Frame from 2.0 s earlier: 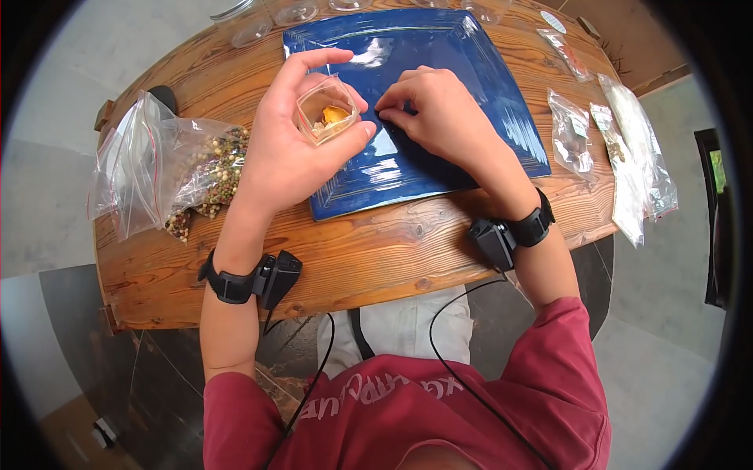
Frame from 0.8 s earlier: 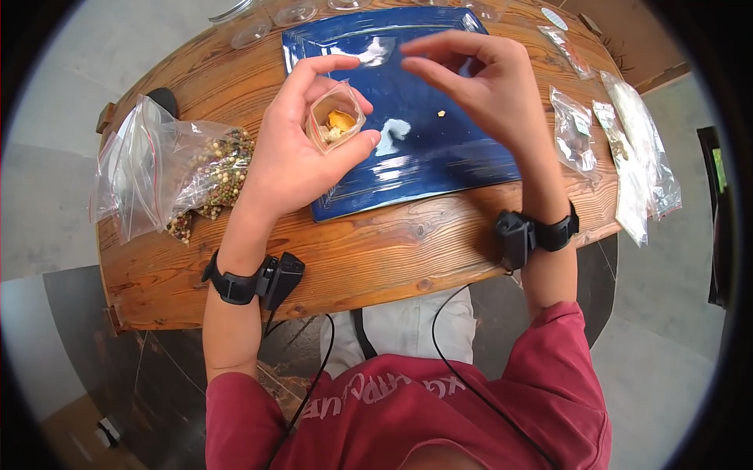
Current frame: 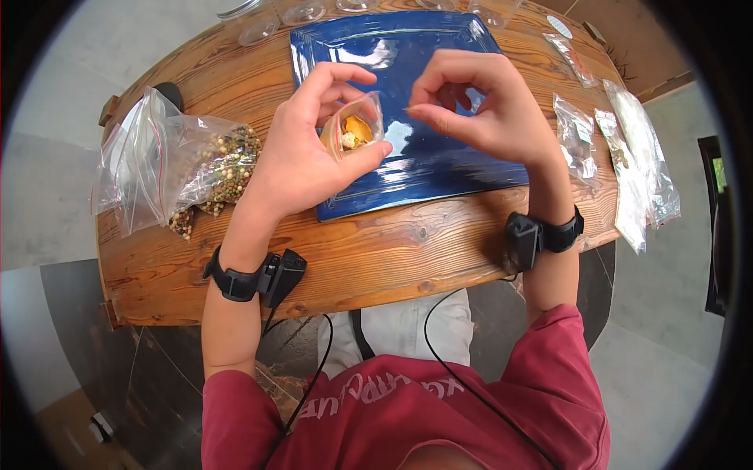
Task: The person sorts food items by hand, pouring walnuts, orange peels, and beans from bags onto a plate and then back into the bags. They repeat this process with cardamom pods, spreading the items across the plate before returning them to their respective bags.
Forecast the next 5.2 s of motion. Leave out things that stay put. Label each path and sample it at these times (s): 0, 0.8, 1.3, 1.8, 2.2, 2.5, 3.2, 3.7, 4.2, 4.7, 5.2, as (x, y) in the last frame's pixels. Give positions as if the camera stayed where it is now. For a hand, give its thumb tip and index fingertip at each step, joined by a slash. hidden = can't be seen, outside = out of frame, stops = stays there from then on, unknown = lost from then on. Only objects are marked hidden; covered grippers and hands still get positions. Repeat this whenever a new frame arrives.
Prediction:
small zip bag of orange peels: (353, 127) (359, 139) (368, 146) (392, 126) (387, 122) (384, 115) (382, 106) (381, 108) (384, 112) (376, 118) (376, 120)
left hand: (384, 148)/(374, 83) (380, 124)/(372, 109) (384, 127)/(382, 118) (362, 101)/(374, 105) (361, 96)/(374, 95) (358, 92)/(368, 87) (340, 73)/(347, 75) (336, 74)/(346, 87) (346, 81)/(352, 85) (360, 97)/(358, 85) (362, 97)/(361, 86)
right hand: (424, 115)/(421, 105) (401, 115)/(388, 91) (404, 110)/(408, 99) (418, 76)/(418, 59) (409, 81)/(408, 68) (412, 80)/(411, 75) (426, 68)/(419, 62) (425, 71)/(421, 67) (420, 72)/(414, 64) (403, 86)/(400, 78) (399, 97)/(401, 84)

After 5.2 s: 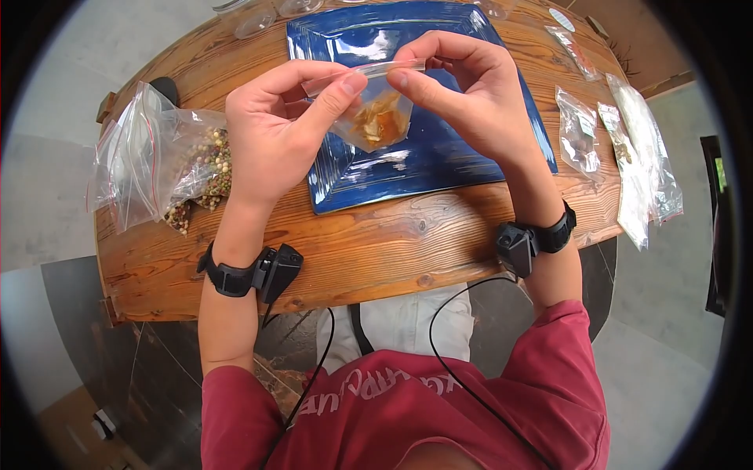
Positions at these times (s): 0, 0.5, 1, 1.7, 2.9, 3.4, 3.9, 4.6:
small zip bag of orange peels: (372, 109) (371, 109) (374, 115) (376, 108) (368, 73) (372, 82) (420, 101) (424, 156)
left hand: (357, 86)/(356, 75) (363, 91)/(357, 76) (361, 93)/(359, 82) (348, 80)/(353, 71) (368, 99)/(365, 78) (374, 119)/(362, 84) (385, 106)/(380, 48) (404, 125)/(403, 118)
right hand: (396, 86)/(398, 73) (391, 85)/(392, 71) (385, 91)/(385, 79) (395, 78)/(397, 76) (413, 46)/(397, 42) (406, 48)/(397, 62) (437, 85)/(436, 93) (433, 133)/(431, 128)

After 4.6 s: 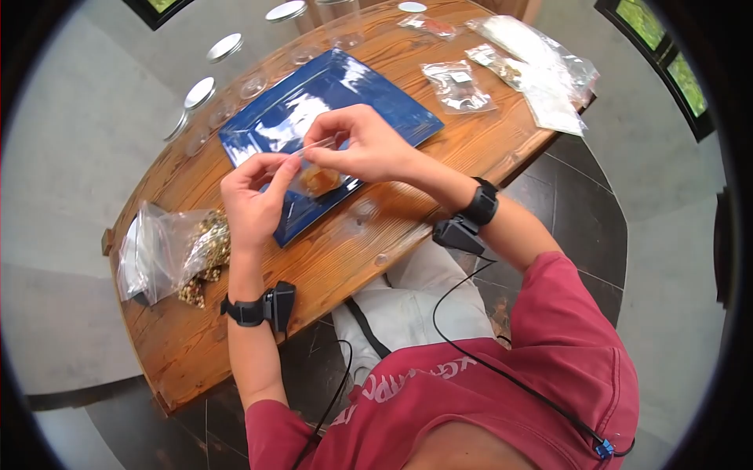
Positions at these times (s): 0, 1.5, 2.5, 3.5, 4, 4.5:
small zip bag of orange peels: (315, 172) (490, 80) (498, 82) stops
labeled clear zip bag for cardamom pods: (458, 87) (458, 87) (354, 61) (266, 151) (279, 139) (273, 144)
left hand: (294, 161)/(294, 157) (275, 155)/(275, 147) (281, 151)/(269, 117) (301, 169)/(247, 100) (274, 152)/(276, 158) (253, 155)/(260, 169)
right hand: (308, 155)/(311, 153) (493, 58)/(493, 55) (383, 76)/(375, 60) (270, 139)/(269, 150) (271, 142)/(275, 139) (288, 143)/(298, 133)

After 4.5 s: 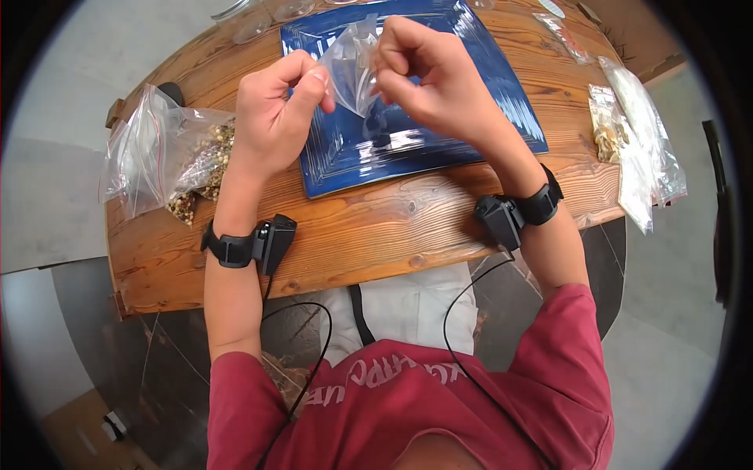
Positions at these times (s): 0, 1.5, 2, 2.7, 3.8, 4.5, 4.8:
labeled clear zip bag for cardamom pods: (353, 68) (316, 70) (275, 65) (286, 62) (287, 66) (296, 63) (319, 67)
brown cardamom pod: hidden hidden hidden (377, 87) (280, 62) hidden hidden
brown cardamom pod: hidden hidden (369, 117) (369, 117) (362, 119) (356, 88) (352, 70)
left hand: (325, 73)/(325, 94) (375, 114)/(317, 24) (329, 63)/(296, 30) (260, 36)/(298, 43) (235, 50)/(315, 54) (228, 39)/(320, 56) (266, 33)/(340, 58)
right hand: (378, 78)/(400, 73) (347, 131)/(345, 44) (404, 52)/(409, 44) (385, 94)/(381, 82) (366, 135)/(363, 117) (370, 92)/(372, 84) (362, 73)/(365, 57)

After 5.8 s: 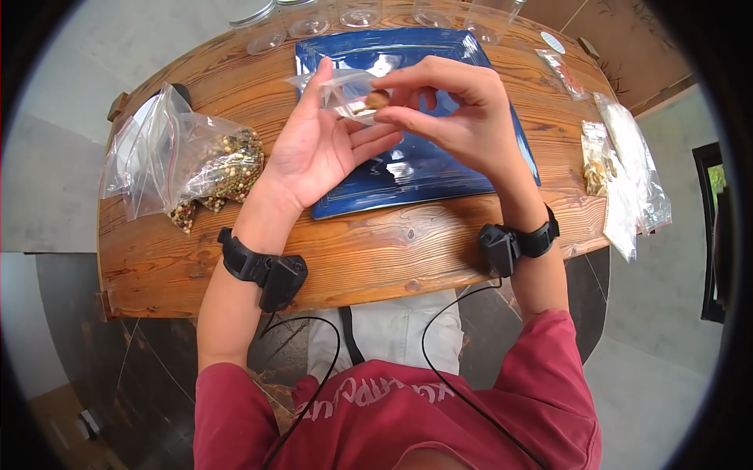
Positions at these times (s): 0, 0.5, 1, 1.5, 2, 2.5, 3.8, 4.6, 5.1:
labeled clear zip bag for cardamom pods: (345, 94) (339, 87) (341, 89) (325, 86) (349, 95) (396, 103) (391, 141) (365, 159) (508, 80)
brown cardamom pod: (376, 100) (341, 86) hidden hidden hidden hidden hidden hidden hidden
brown cardamom pod: hidden hidden (402, 151) (418, 118) (355, 93) hidden hidden hidden hidden
left hand: (316, 59)/(380, 86) (289, 60)/(372, 82) (300, 56)/(365, 82) (290, 56)/(344, 78) (307, 64)/(380, 86) (288, 82)/(348, 99) (367, 98)/(375, 95) (361, 110)/(362, 110) (353, 95)/(354, 80)
right hand: (385, 116)/(383, 87) (448, 141)/(446, 122) (403, 110)/(414, 105) (411, 131)/(408, 114) (384, 114)/(389, 95) (447, 58)/(461, 26) (403, 88)/(405, 89) (412, 117)/(422, 125) (580, 91)/(571, 104)

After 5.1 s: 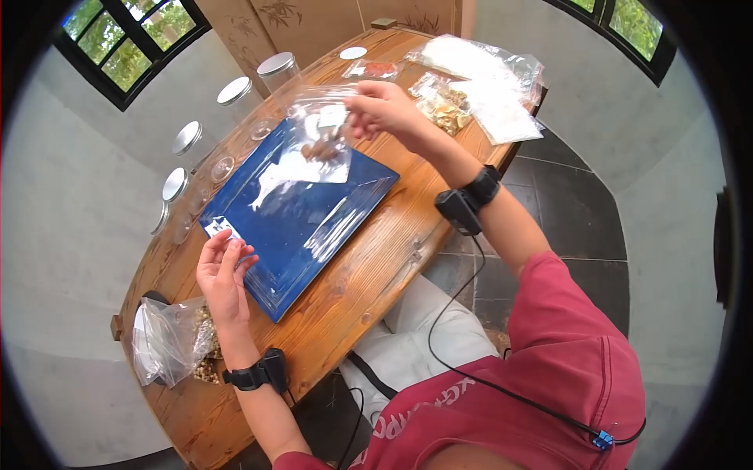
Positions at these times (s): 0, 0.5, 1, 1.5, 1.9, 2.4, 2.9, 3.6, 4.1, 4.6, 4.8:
labeled clear zip bag for cardamom pods: (318, 135) (408, 130) (403, 134) stops
labeled zip bag of walnut pieces: (433, 89) (433, 89) (435, 86) (362, 61) (215, 218) (234, 218) (248, 234) (247, 253) (244, 259) (249, 252) (255, 228)
left hand: (233, 242)/(230, 231) (256, 243)/(252, 233) (255, 245)/(251, 235) (258, 243)/(255, 231) (236, 238)/(234, 221) (233, 245)/(221, 227) (267, 250)/(235, 230) (232, 249)/(243, 248) (224, 255)/(243, 242) (229, 249)/(242, 257) (229, 238)/(226, 233)
right hand: (344, 99)/(351, 111) (428, 152)/(458, 152) (449, 98)/(462, 83) (371, 74)/(373, 61) (219, 210)/(225, 208) (231, 199)/(250, 220) (237, 224)/(243, 235) (241, 244)/(243, 246) (245, 253)/(251, 252) (252, 244)/(260, 243) (251, 212)/(267, 218)

